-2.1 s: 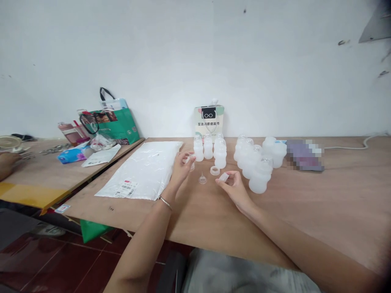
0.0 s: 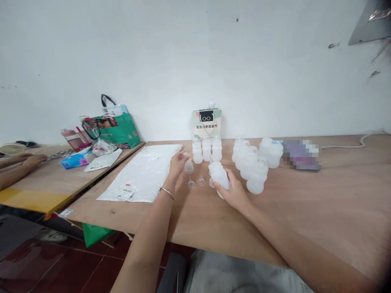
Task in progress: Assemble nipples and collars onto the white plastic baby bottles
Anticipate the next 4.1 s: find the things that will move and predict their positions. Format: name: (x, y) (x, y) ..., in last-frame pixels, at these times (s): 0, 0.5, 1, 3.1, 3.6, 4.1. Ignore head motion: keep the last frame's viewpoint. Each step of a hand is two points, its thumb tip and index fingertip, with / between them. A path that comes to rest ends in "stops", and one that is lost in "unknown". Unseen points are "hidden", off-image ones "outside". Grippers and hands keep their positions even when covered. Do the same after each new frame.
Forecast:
white plastic baby bottle: (219, 176) (221, 181) (219, 175) (287, 164) stops
clear silicone nipple: (201, 180) (201, 180) (201, 180) (201, 180) (218, 178) (208, 191)
left hand: (190, 155)/(189, 156) (217, 164)/(224, 165) (208, 158)/(212, 161) (227, 191)/(222, 189) (224, 182)/(224, 180) (212, 196)/(215, 188)
right hand: (215, 182)/(219, 171) (219, 176)/(214, 174) (225, 169)/(214, 173) (279, 168)/(294, 161) (308, 166)/(325, 161) (256, 185)/(264, 180)

